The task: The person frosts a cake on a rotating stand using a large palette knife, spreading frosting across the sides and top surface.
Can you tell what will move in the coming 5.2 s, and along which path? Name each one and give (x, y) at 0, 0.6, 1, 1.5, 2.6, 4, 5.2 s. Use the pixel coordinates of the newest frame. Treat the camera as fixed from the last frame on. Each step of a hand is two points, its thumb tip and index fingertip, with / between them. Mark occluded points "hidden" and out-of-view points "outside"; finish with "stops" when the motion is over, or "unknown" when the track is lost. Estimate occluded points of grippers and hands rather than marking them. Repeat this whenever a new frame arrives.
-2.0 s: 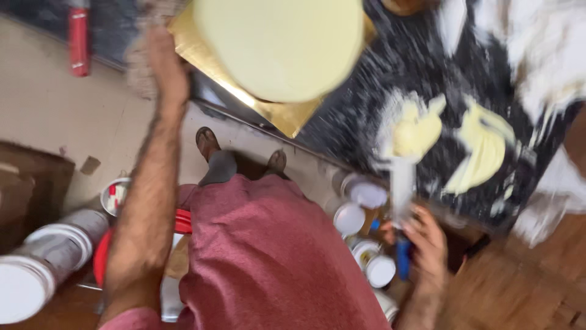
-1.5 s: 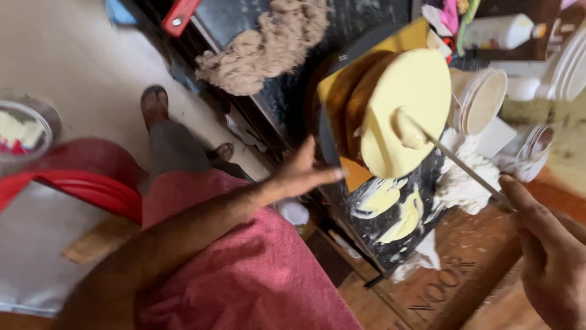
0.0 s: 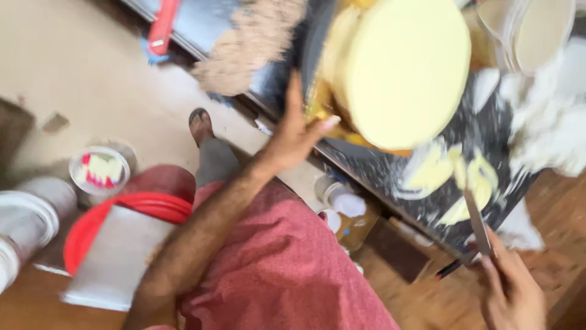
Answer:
large yellow frosted cake on gold board: (398, 73) (312, 61) (316, 71) (408, 74) (381, 63) (330, 41) (398, 57)
blue-handled palette knife: (482, 234) (396, 222) (403, 220) (538, 198) (390, 88) (412, 211) (430, 25)
round black cake turntable: (353, 78) (317, 78) (319, 83) (367, 84) (349, 49) (332, 69) (359, 44)
left hand: (324, 117)/(295, 72) (258, 76)/(250, 47) (264, 71)/(259, 43) (329, 106)/(299, 61) (338, 73)/(327, 37) (264, 64)/(270, 52) (341, 98)/(335, 93)
right hand: (478, 255)/(480, 229) (389, 230)/(398, 217) (403, 235)/(408, 221) (545, 231)/(531, 206) (441, 103)/(398, 77) (404, 219)/(413, 202) (467, 52)/(430, 28)

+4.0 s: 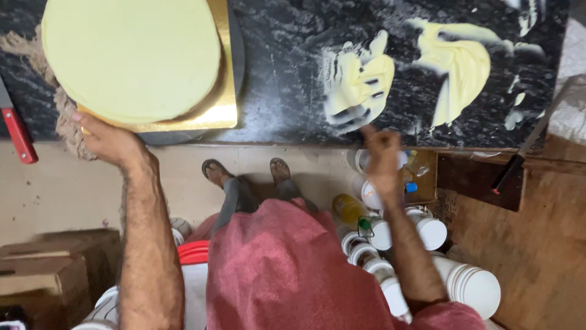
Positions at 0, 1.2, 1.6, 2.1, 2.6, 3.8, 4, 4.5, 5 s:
large yellow frosted cake on gold board: (136, 53) (127, 30) (131, 34) (129, 50) (211, 49) (194, 57) (197, 23) (149, 33) (188, 26)
blue-handled palette knife: (371, 136) outside (88, 4) (150, 119) (442, 115) (375, 155) (396, 81) (91, 7) outside
round black cake turntable: (165, 72) (122, 43) (129, 45) (120, 58) (209, 71) (191, 76) (186, 59) (140, 41) (175, 33)
left hand: (74, 117)/(96, 100) (148, 96)/(153, 94) (153, 97)/(151, 90) (124, 84)/(137, 89) (125, 120)/(137, 130) (125, 112)/(130, 99) (148, 96)/(173, 95) (139, 68)/(162, 60) (170, 53)/(190, 50)
right hand: (371, 148)/(363, 127) outside/(46, 1) (77, 5)/(82, 2) (155, 121)/(141, 109) (444, 139)/(450, 120) (378, 158)/(371, 142) (417, 112)/(404, 74) (95, 20)/(88, 1) outside

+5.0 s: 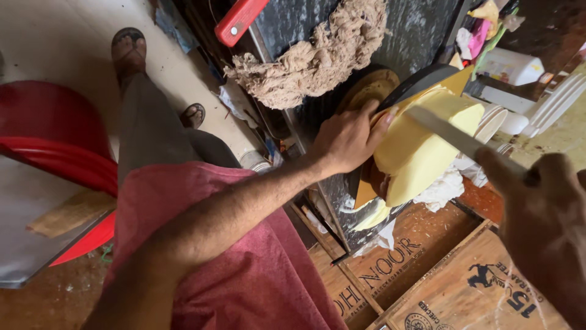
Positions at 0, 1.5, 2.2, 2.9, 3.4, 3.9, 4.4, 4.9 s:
large yellow frosted cake on gold board: (423, 142) (351, 52) (353, 61) (418, 121) (427, 129) (420, 120) (425, 130) (371, 73)
blue-handled palette knife: (481, 153) (370, 205) (347, 219) (469, 245) (477, 146) (474, 119) (423, 245) (341, 214)
round black cake turntable: (398, 108) (334, 79) (335, 90) (389, 109) (394, 99) (384, 97) (393, 117) (353, 96)
left hand: (385, 116)/(375, 107) (307, 52)/(314, 37) (323, 55)/(319, 24) (342, 148)/(330, 119) (353, 157)/(346, 121) (351, 155)/(343, 123) (371, 93)/(369, 75) (316, 90)/(314, 69)
right hand: (508, 191)/(479, 156) (364, 207)/(370, 204) (336, 225)/(348, 216) (474, 268)/(481, 239) (491, 183)/(476, 147) (506, 153)/(478, 126) (438, 267)/(428, 239) (335, 225)/(342, 219)

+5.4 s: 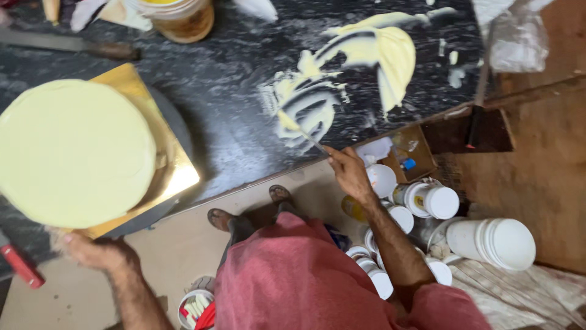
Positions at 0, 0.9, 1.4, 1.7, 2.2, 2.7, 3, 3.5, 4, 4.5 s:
large yellow frosted cake on gold board: (81, 154) (83, 151) (140, 113) (109, 113) (87, 130) (99, 122) (108, 115) (140, 119) (101, 116) (96, 120)
blue-handled palette knife: (320, 147) (375, 132) (317, 143) (140, 103) (88, 118) (70, 125) (168, 173) (360, 121) (327, 122) (326, 111)
round black cake turntable: (114, 160) (114, 158) (143, 136) (109, 139) (90, 139) (99, 130) (111, 133) (150, 143) (132, 128) (126, 131)
left hand: (66, 239)/(63, 217) (62, 244)/(66, 220) (121, 200)/(126, 190) (120, 180)/(129, 173) (106, 161)/(116, 158) (113, 154)/(123, 149) (77, 135)/(101, 129) (106, 199)/(109, 187) (81, 198)/(88, 181) (81, 202)/(85, 182)
right hand: (337, 159)/(332, 146) (375, 149)/(367, 131) (325, 154)/(316, 140) (155, 121)/(131, 90) (76, 113)/(71, 109) (78, 136)/(68, 129) (170, 162)/(144, 148) (362, 139)/(364, 127) (338, 131)/(334, 120) (335, 117)/(333, 107)

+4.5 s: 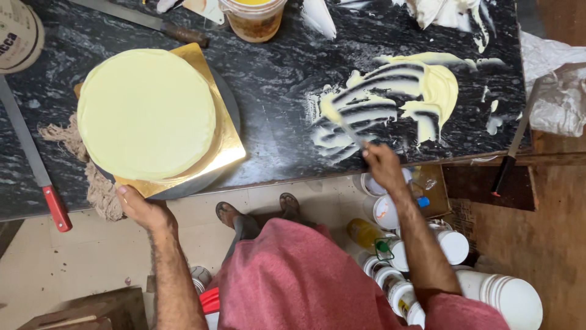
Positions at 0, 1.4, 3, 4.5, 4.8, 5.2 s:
large yellow frosted cake on gold board: (149, 116) (173, 96) (203, 97) (196, 114) (195, 110) (205, 108)
blue-handled palette knife: (361, 144) (185, 73) hidden (303, 198) (305, 206) (346, 171)
round black cake turntable: (172, 130) (200, 94) (202, 112) (205, 130) (206, 125) (215, 124)
left hand: (119, 190)/(126, 171) (153, 136)/(156, 125) (155, 158)/(164, 148) (250, 228)/(242, 195) (215, 216)/(204, 186) (140, 169)/(155, 160)
right hand: (369, 151)/(368, 142) (198, 78)/(179, 61) unknown

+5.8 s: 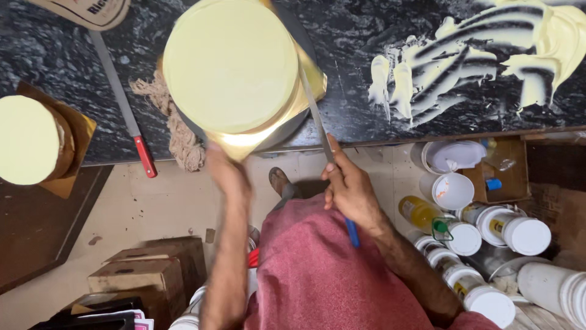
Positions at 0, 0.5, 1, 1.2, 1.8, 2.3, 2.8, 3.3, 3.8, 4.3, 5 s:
large yellow frosted cake on gold board: (233, 69) (241, 73) (224, 72) (227, 75) (212, 70) (230, 73) (44, 80) outside outside outside hidden
blue-handled palette knife: (326, 147) (328, 157) (366, 145) (388, 135) (342, 88) (346, 85) (361, 67) (367, 68) (348, 88) (340, 96) (526, 132)
round black cake turntable: (244, 81) (252, 86) (248, 85) (258, 87) (251, 83) (259, 67) stops
small yellow-topped cake on gold board: (29, 140) (29, 140) (29, 140) (29, 140) (29, 140) (29, 140) (29, 140) (29, 140) (29, 140) (24, 132) (125, 145)
left hand: (216, 141)/(225, 131) (235, 168)/(209, 149) (237, 164)/(233, 142) (231, 151)/(231, 142) (185, 125)/(208, 129) (205, 137)/(215, 132) (90, 151)/(90, 128) outside (34, 90)/(71, 71) (49, 195)/(71, 176) (153, 194)/(150, 180)
right hand: (329, 168)/(330, 136) (326, 174)/(330, 141) (364, 171)/(371, 135) (388, 167)/(389, 137) (336, 108)/(340, 92) (330, 111)/(338, 104) (342, 96)/(352, 89) (341, 89)/(356, 81) (323, 105)/(341, 91) (319, 102)/(335, 89) (495, 161)/(491, 157)

